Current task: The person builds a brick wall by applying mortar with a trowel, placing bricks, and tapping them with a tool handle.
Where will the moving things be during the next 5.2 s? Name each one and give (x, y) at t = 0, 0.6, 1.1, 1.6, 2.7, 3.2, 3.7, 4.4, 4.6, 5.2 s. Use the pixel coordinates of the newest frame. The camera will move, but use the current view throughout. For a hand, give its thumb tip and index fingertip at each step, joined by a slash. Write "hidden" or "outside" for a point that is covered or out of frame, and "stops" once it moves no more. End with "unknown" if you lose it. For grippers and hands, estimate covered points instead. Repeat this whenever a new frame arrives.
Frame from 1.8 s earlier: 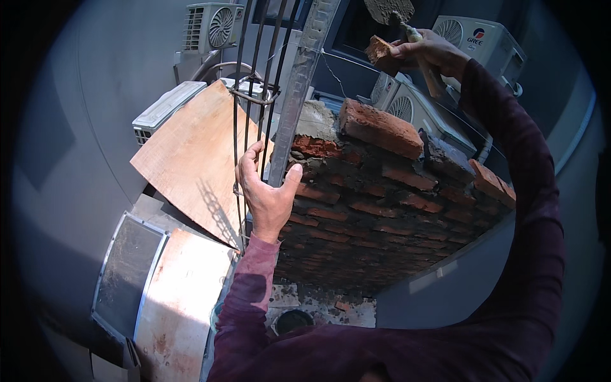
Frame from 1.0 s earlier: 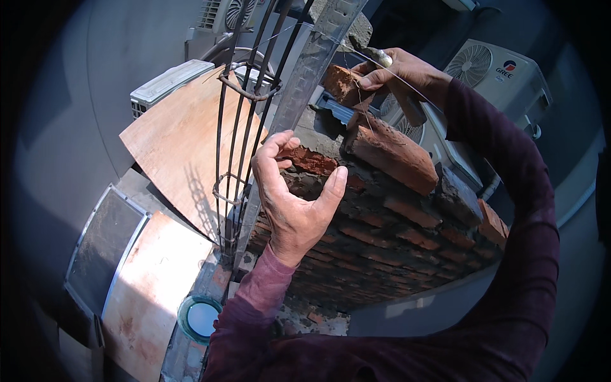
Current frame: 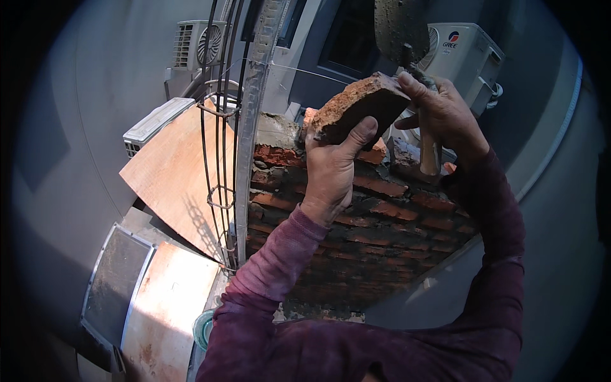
small broken red brick: (358, 110) (369, 91) (331, 65) (273, 106) (274, 113) stops
wooden-handled trowel: (409, 57) (404, 55) (355, 36) (295, 72) hidden (301, 64) (294, 67) (286, 72) (284, 77) (286, 81)
left hand: (370, 119)/(352, 103) (391, 84)/(375, 89) (265, 169)/(230, 148) (289, 137)/(227, 109) (284, 123)/(223, 92) (289, 126)/(230, 95) (287, 128)/(232, 93) (289, 130)/(235, 94) stops
right hand: (405, 78)/(392, 82) (389, 119)/(401, 81) (349, 59)/(356, 61) (289, 94)/(294, 94) (323, 3)/(318, 18) (302, 31)/(301, 44) (299, 36)/(296, 49) (288, 41)/(288, 51) (283, 48)/(282, 62) (290, 46)/(288, 56)

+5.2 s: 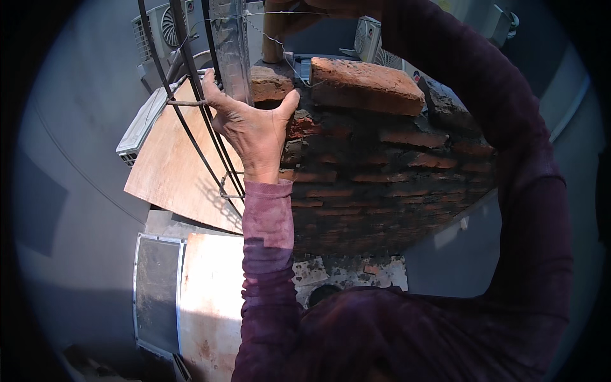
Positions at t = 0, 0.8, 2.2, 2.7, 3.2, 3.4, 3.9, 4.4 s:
wooden-handled trowel: (274, 34) (257, 30) (275, 36) (273, 41) stops
right hand: outside/(268, 2) outside outside/(265, 7) outside/(266, 2) outside outside/(262, 13) outside/(267, 6) (261, 1)/(265, 12)

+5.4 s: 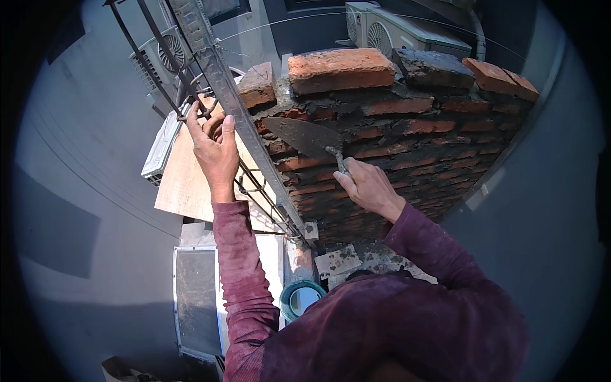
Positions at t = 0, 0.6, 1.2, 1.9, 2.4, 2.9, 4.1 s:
wooden-handled trowel: (315, 142) (398, 117) (412, 269) (384, 331) (383, 333) (384, 336) (384, 308)
green plastic water bucket: (303, 301) (303, 301) (303, 301) (302, 305) (323, 302) (333, 302) (316, 303)
left hand: (233, 114)/(203, 102) (315, 233)/(311, 223) (344, 337)/(342, 337) (309, 323)/(308, 323) (317, 328)/(312, 324) (323, 325)/(315, 319) (318, 328)/(315, 324)
right hand: (345, 170)/(356, 167) (415, 146)/(421, 149) (423, 283)/(425, 276) (389, 344)/(394, 342) (382, 348)/(386, 346) (383, 352)/(387, 350) (391, 321)/(395, 313)

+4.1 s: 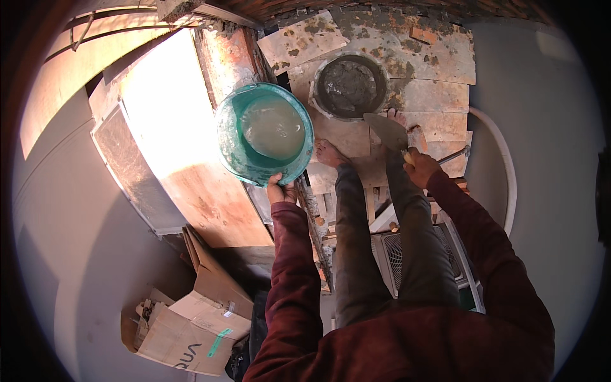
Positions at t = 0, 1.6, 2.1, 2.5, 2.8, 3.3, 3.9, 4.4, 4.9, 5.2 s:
wooden-handled trowel: (392, 136) (364, 89) (380, 68) (389, 89) (382, 103) (395, 78) (378, 109) (377, 89) (377, 79) (376, 106)
green plastic water bucket: (264, 134) (242, 146) stops
gray mortar bucket: (350, 87) (349, 85) (366, 87) (365, 89) (369, 87) (381, 88) (366, 92) (383, 84) (369, 95) (367, 91)
left hand: (280, 174)/(274, 164) (310, 100)/(307, 99) (343, 98)/(342, 97) (337, 101)/(339, 101) (341, 105)/(341, 106) (357, 104)/(354, 99) (336, 113)/(335, 112) (357, 100)/(360, 100) (343, 105)/(343, 107) (341, 104)/(341, 106)
right hand: (406, 166)/(411, 150) (382, 106)/(383, 96) (411, 88)/(404, 79) (412, 104)/(408, 95) (397, 123)/(399, 109) (418, 83)/(410, 76) (391, 125)/(390, 120) (402, 90)/(390, 94) (403, 99)/(392, 86) (404, 125)/(394, 110)

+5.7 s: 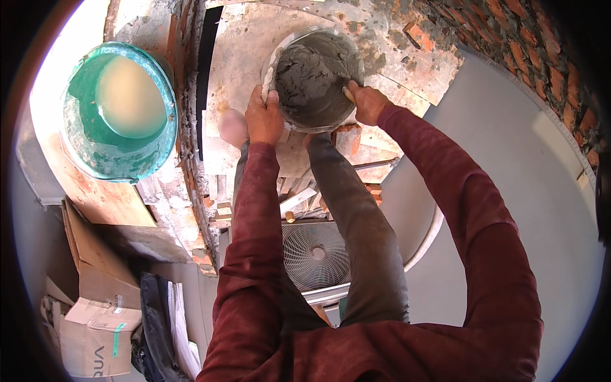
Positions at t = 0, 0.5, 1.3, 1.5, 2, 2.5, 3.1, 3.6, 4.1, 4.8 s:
wooden-handled trowel: (340, 80) (345, 68) (326, 112) (309, 116) (327, 115) (341, 99) (340, 92) (360, 41) (319, 108) (324, 82)
gray mortar bucket: (314, 79) (321, 80) (303, 89) (299, 90) (318, 85) (321, 82) (320, 82) (331, 75) (309, 88) (315, 75)
left hand: (277, 89)/(271, 85) (287, 88)/(282, 81) (255, 101)/(250, 95) (246, 104)/(242, 99) (271, 96)/(273, 98) (281, 96)/(279, 98) (283, 93)/(281, 87) (293, 82)/(286, 78) (263, 87)/(263, 86) (268, 79)/(271, 79)
right hand: (357, 106)/(354, 89) (377, 93)/(373, 81) (333, 135)/(336, 124) (316, 140)/(315, 131) (361, 133)/(346, 139) (364, 115)/(368, 118) (355, 106)/(366, 106) (384, 57)/(375, 46) (334, 130)/(335, 119) (341, 107)/(346, 107)

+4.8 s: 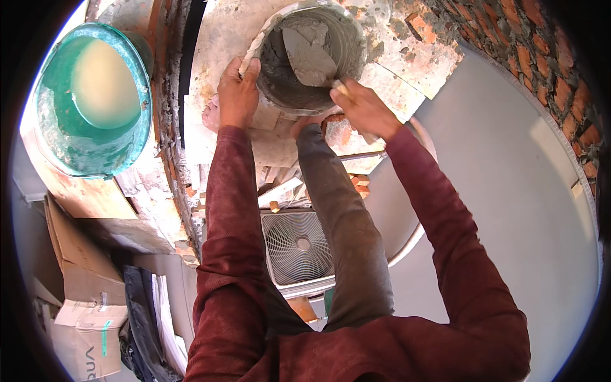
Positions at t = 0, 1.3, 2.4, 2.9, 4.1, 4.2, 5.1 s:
wooden-handled trowel: (318, 67) (360, 148) (360, 141) (350, 137) (326, 93) (327, 80) (287, 74)
green plastic water bucket: (95, 101) (124, 118) (191, 124) (193, 125) (58, 149) (55, 153) (57, 167)
gray mortar bucket: (308, 58) (287, 64) stops
left hand: (256, 61)/(259, 62) (135, 180)/(125, 164) (169, 186)/(153, 167) (168, 182)/(150, 161) (93, 169)/(91, 162) (88, 168)/(87, 162) (197, 104)/(187, 99)
right hand: (335, 94)/(340, 94) (348, 194)/(364, 176) (348, 188)/(361, 172) (342, 186)/(355, 168) (342, 145)/(354, 127) (346, 130)/(357, 113) (334, 106)/(331, 80)

